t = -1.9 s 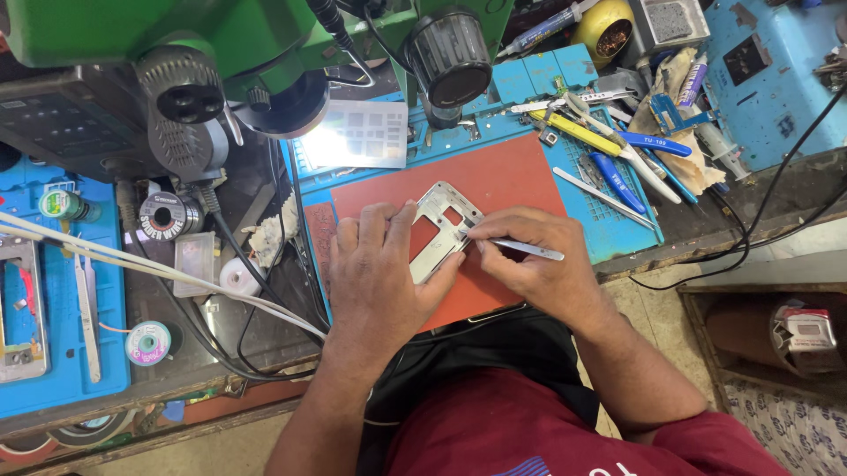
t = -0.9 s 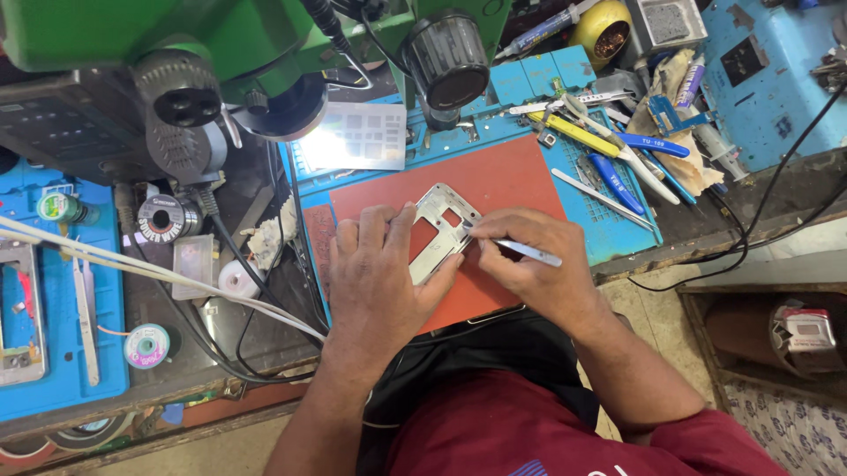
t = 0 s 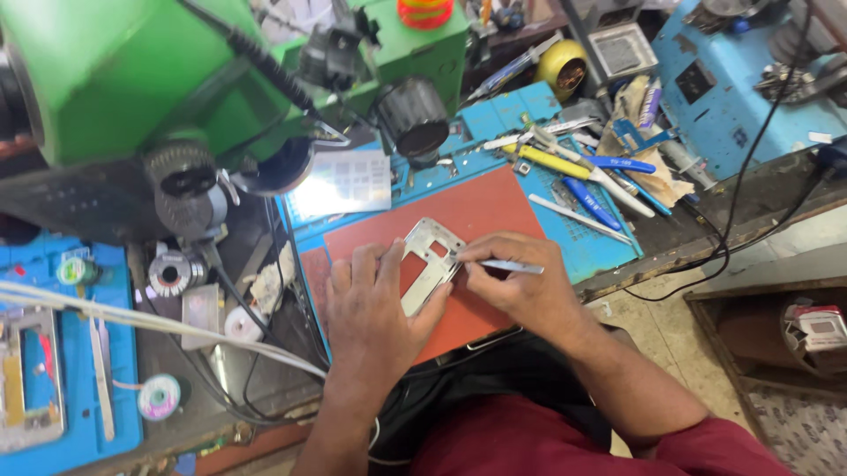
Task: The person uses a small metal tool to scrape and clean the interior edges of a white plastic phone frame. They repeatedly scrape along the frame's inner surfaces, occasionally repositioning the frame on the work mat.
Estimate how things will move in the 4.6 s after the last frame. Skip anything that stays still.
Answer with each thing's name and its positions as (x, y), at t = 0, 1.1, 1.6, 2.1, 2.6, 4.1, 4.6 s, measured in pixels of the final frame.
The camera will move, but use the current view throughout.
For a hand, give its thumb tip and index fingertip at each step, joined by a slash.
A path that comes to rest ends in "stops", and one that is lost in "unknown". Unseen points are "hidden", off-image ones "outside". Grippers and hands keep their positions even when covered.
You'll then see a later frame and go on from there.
white plastic phone frame: (421, 275) (479, 262) (482, 256) (484, 255) (488, 248) (479, 251) (479, 249)
thin metal scraping tool: (500, 264) (552, 261) (558, 251) (562, 247) (561, 241) (555, 249) (550, 261)
left hand: (442, 291)/(399, 241) (501, 279)/(456, 229) (505, 274)/(459, 224) (506, 273)/(463, 223) (510, 265)/(467, 216) (502, 268)/(458, 218) (501, 265)/(457, 217)
right hand: (469, 270)/(462, 257) (526, 257)/(520, 244) (529, 251)/(526, 239) (532, 249)/(530, 238) (535, 243)/(529, 234) (525, 243)/(526, 232) (521, 251)/(521, 239)

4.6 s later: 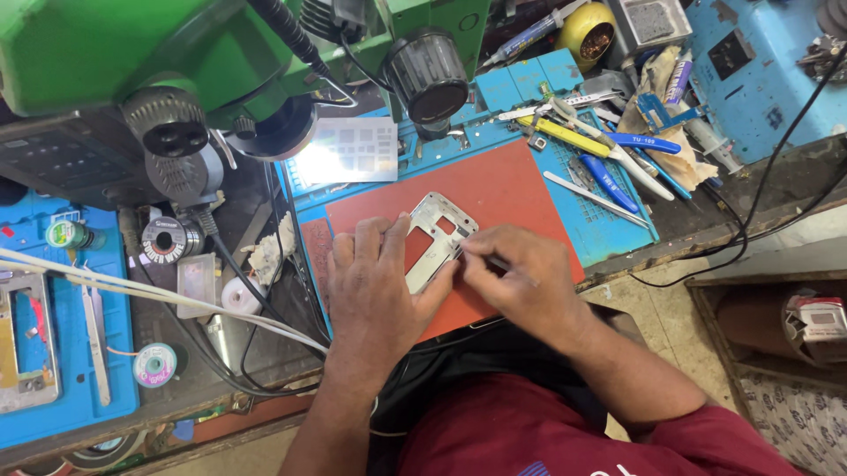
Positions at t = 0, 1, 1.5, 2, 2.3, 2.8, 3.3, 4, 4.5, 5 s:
white plastic phone frame: (426, 250) (428, 249) (437, 244) (452, 234) (454, 238) (456, 241) (453, 242) (451, 247) (447, 250) (504, 282)
thin metal scraping tool: (500, 264) (510, 240) (519, 229) (517, 210) (519, 215) (525, 212) (528, 209) (535, 223) (531, 225) (572, 212)
left hand: (449, 267)/(404, 215) (453, 266)/(407, 212) (462, 265)/(417, 210) (477, 253)/(433, 197) (478, 261)/(433, 203) (481, 263)/(436, 207) (480, 262)/(436, 206) (475, 266)/(429, 212) (474, 269)/(425, 213) (532, 323)/(497, 262)
right hand: (471, 253)/(472, 241) (478, 242)/(475, 234) (489, 242)/(484, 230) (491, 232)/(487, 215) (494, 238)/(487, 219) (499, 235)/(494, 219) (499, 229)/(496, 217) (501, 233)/(497, 221) (499, 233)/(496, 221) (537, 230)/(536, 220)

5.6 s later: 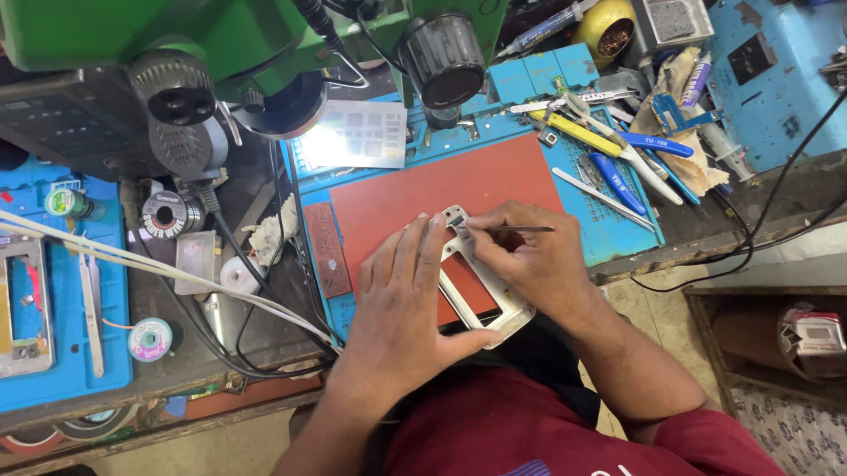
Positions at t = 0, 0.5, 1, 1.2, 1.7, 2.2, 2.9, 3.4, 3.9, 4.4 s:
white plastic phone frame: (476, 278) (460, 270) (450, 266) (449, 265) (452, 263) (455, 265) (457, 268) (461, 275) (463, 280) (461, 289)
thin metal scraping tool: (508, 229) (503, 225) (491, 229) (493, 226) (497, 215) (500, 214) (501, 220) (506, 224) (510, 228) (507, 235)
left hand: (500, 341)/(435, 216) (492, 344)/(412, 216) (484, 338)/(413, 219) (484, 338)/(412, 218) (486, 334)/(415, 215) (488, 338)/(416, 219) (488, 340)/(417, 223) (494, 347)/(421, 229) (499, 354)/(422, 232) (497, 363)/(420, 239)
right hand: (475, 235)/(471, 221) (464, 229)/(466, 217) (453, 227)/(456, 217) (453, 227)/(454, 217) (458, 219)/(461, 211) (461, 219)/(463, 213) (461, 223)/(465, 216) (467, 230)/(470, 224) (469, 230)/(472, 222) (467, 240)/(470, 234)

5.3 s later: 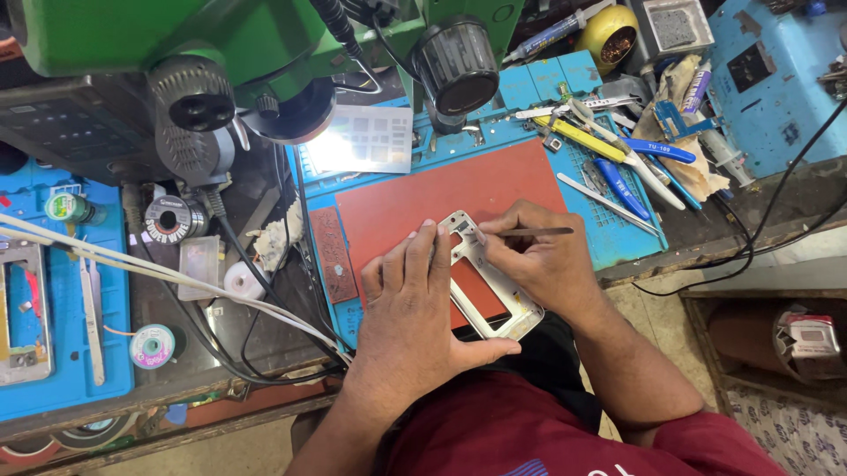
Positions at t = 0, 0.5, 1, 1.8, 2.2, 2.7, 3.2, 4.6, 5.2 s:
white plastic phone frame: (480, 279) (485, 282) (485, 287) (489, 283) (504, 289) (524, 332) (544, 273) (496, 229) (494, 229)
thin metal scraping tool: (524, 233) (526, 243) (527, 243) (526, 243) (540, 245) (561, 260) (590, 272) (505, 244) (504, 246)
left hand: (517, 353)/(440, 231) (524, 357)/(447, 236) (522, 364)/(444, 239) (525, 358)/(448, 232) (540, 363)/(466, 239) (479, 326)/(516, 217) (521, 319)/(469, 210) (472, 287)/(415, 190) (471, 286)/(414, 189)
right hand: (484, 236)/(484, 230) (489, 241)/(490, 231) (487, 241)/(491, 230) (488, 243)/(489, 234) (503, 244)/(504, 235) (524, 264)/(524, 254) (550, 272)/(545, 254) (473, 238)/(474, 230) (472, 238)/(473, 230)

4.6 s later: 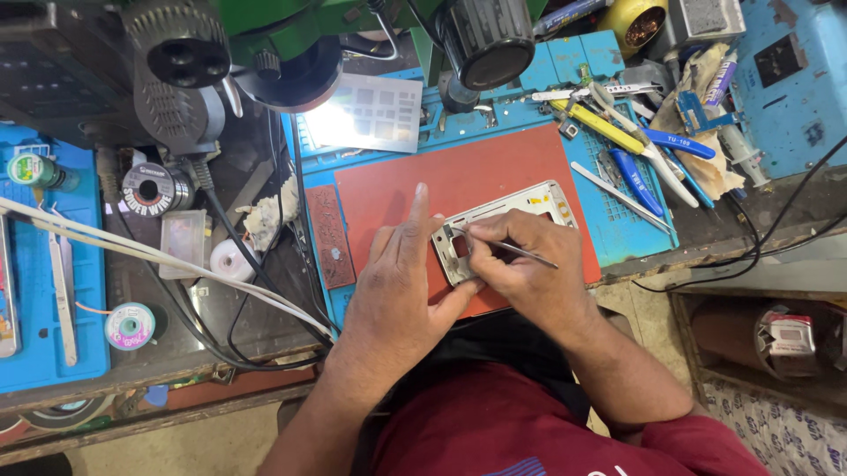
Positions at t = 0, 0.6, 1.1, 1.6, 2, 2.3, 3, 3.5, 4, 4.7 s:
white plastic phone frame: (503, 233) (501, 232) (507, 228) (512, 235) (517, 242) (521, 242) (510, 241) (498, 246) (496, 249) (519, 265)
thin metal scraping tool: (511, 249) (510, 250) (514, 245) (520, 251) (527, 260) (522, 260) (522, 265) (512, 253) (516, 250) (506, 284)
left hand: (473, 293)/(418, 185) (471, 291)/(417, 185) (478, 287)/(423, 183) (482, 294)/(430, 191) (486, 301)/(430, 195) (488, 303)/(435, 195) (479, 300)/(424, 194) (473, 305)/(414, 200) (473, 306)/(413, 202) (486, 322)/(425, 212)
right hand: (476, 239)/(478, 231) (475, 240)/(477, 231) (480, 239)/(480, 228) (483, 243)/(486, 235) (489, 255)/(489, 245) (490, 252)/(491, 241) (483, 250)/(488, 240) (472, 250)/(474, 243) (472, 255)/(473, 244) (476, 284)/(486, 271)

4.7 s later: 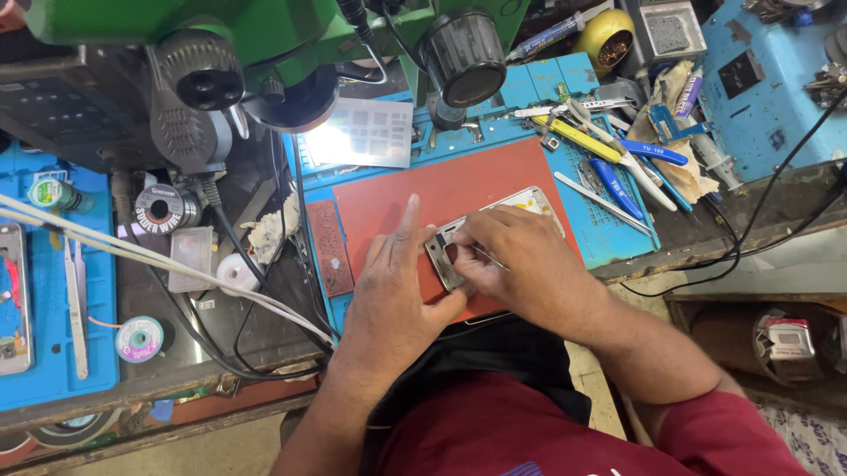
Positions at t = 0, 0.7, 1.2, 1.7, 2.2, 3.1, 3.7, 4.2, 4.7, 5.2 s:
white plastic phone frame: (495, 238) (488, 260) (485, 247) (493, 245) (481, 243) (511, 221) (530, 221) (532, 227) (533, 238) (534, 237)
thin metal scraping tool: (484, 255) (469, 214) (475, 203) (484, 225) (467, 243) (500, 207) (502, 232) (499, 235) (495, 238) (492, 241)
left hand: (469, 291)/(412, 194) (468, 306)/(394, 206) (467, 295)/(395, 195) (474, 294)/(404, 194) (464, 295)/(392, 198) (489, 275)/(421, 172) (502, 275)/(433, 172) (500, 287)/(435, 180) (497, 297)/(435, 191) (503, 295)/(436, 193)
right hand: (458, 256)/(467, 245) (461, 248)/(464, 237) (454, 238)/(455, 230) (461, 247)/(463, 232) (450, 259)/(462, 242) (472, 229)/(474, 213) (491, 244)/(499, 230) (488, 269)/(484, 247) (489, 274)/(488, 247) (483, 258)/(490, 245)

